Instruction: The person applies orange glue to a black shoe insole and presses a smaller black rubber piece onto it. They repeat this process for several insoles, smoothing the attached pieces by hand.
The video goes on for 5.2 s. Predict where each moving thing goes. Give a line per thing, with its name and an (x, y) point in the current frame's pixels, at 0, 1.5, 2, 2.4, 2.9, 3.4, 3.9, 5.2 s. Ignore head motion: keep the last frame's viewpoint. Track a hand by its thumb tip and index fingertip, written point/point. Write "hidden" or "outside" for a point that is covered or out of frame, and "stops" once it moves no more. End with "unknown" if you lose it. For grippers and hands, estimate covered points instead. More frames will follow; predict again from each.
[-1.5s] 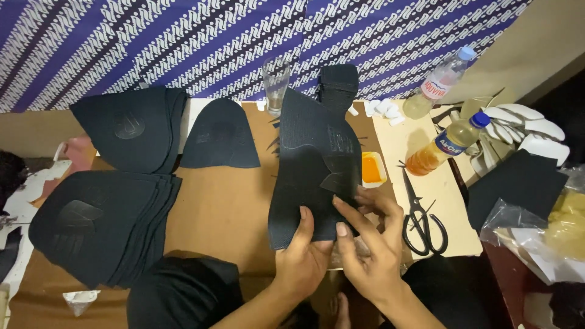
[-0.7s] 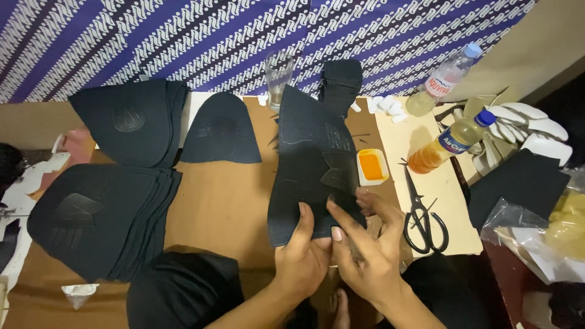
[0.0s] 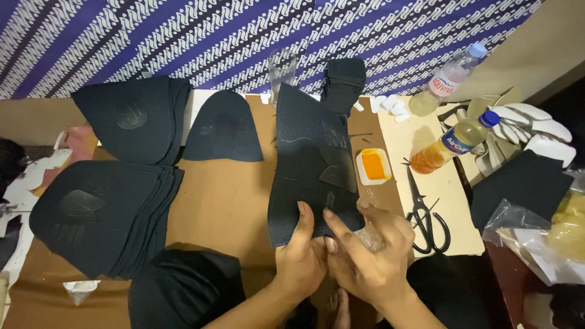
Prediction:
left hand: (305, 206)/(306, 191) (295, 203)/(305, 184) (298, 208)/(312, 183) (295, 206)/(323, 204) (294, 206)/(306, 197) (295, 208)/(307, 190) (293, 208)/(316, 187) (286, 207)/(343, 222)
right hand: (334, 238)/(328, 216) (385, 260)/(384, 238) (356, 231)/(347, 203) (351, 239)/(343, 206) (339, 236)/(339, 206) (350, 252)/(340, 217) (344, 248)/(338, 202) (361, 278)/(350, 230)

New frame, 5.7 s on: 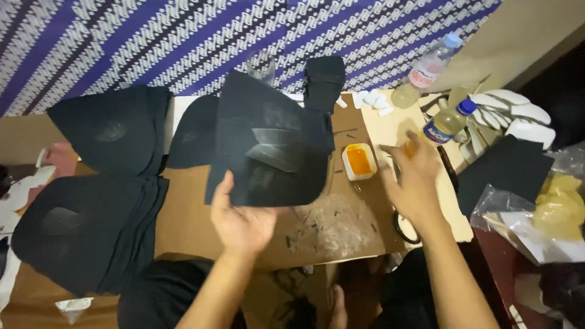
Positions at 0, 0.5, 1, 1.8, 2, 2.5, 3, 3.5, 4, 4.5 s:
black fabric shoe panel with rubber logo: (269, 146) (270, 152) (271, 156) (285, 160) (281, 166) (277, 161) (299, 175) (300, 170) (313, 171) (317, 188)
left hand: (226, 172)/(245, 157) (216, 171)/(243, 149) (282, 204)/(274, 161) (290, 192)/(285, 197) (288, 196)/(281, 202) (279, 204)/(277, 209) (316, 221)/(318, 210) (307, 222)/(312, 210) (321, 229)/(335, 227) (329, 239)/(352, 230)
right hand: (382, 166)/(382, 150) (360, 171)/(357, 167) (366, 180)/(367, 173) (363, 187)/(376, 174) (362, 186)/(375, 172) (367, 185)/(381, 170) (348, 240)/(342, 213) (331, 232)/(325, 209) (342, 226)/(340, 204) (350, 230)/(341, 210)

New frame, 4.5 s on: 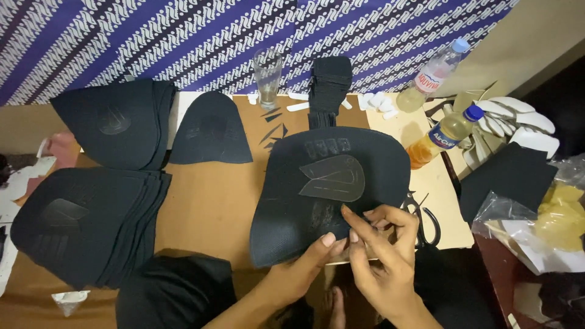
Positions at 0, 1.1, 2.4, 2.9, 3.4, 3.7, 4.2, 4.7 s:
black fabric shoe panel with rubber logo: (324, 187) (322, 190) (319, 194) (320, 196) (317, 195) (314, 193) (312, 195) (309, 195)
left hand: (337, 240)/(359, 232) (330, 238)/(342, 233) (327, 240)/(355, 228) (325, 242)/(360, 243) (321, 238)/(360, 241) (308, 230)/(355, 236) (331, 244)/(369, 242) (329, 244)/(374, 247)
right hand: (359, 232)/(351, 210) (355, 241)/(343, 221) (344, 250)/(336, 227) (346, 253)/(339, 225) (356, 251)/(352, 217) (352, 255)/(346, 222) (348, 244)/(352, 221) (349, 267)/(357, 215)

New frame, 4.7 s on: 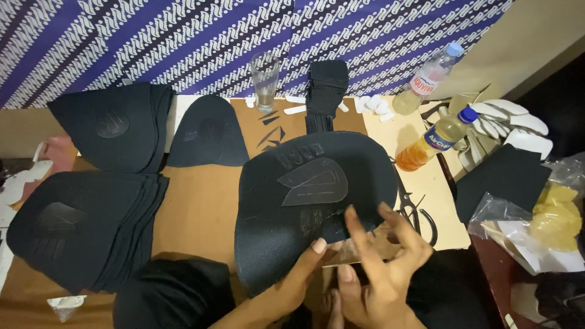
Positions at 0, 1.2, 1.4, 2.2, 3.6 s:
black fabric shoe panel with rubber logo: (308, 196) (306, 194) (307, 188) (207, 142) (214, 122)
left hand: (328, 243)/(372, 246) (320, 242)/(353, 243) (316, 233)/(339, 227) (218, 164)/(215, 154) (186, 106)/(186, 99)
right hand: (348, 264)/(355, 214) (359, 292)/(353, 242) (409, 313)/(416, 293) (414, 205)/(443, 190) (398, 202)/(419, 182)

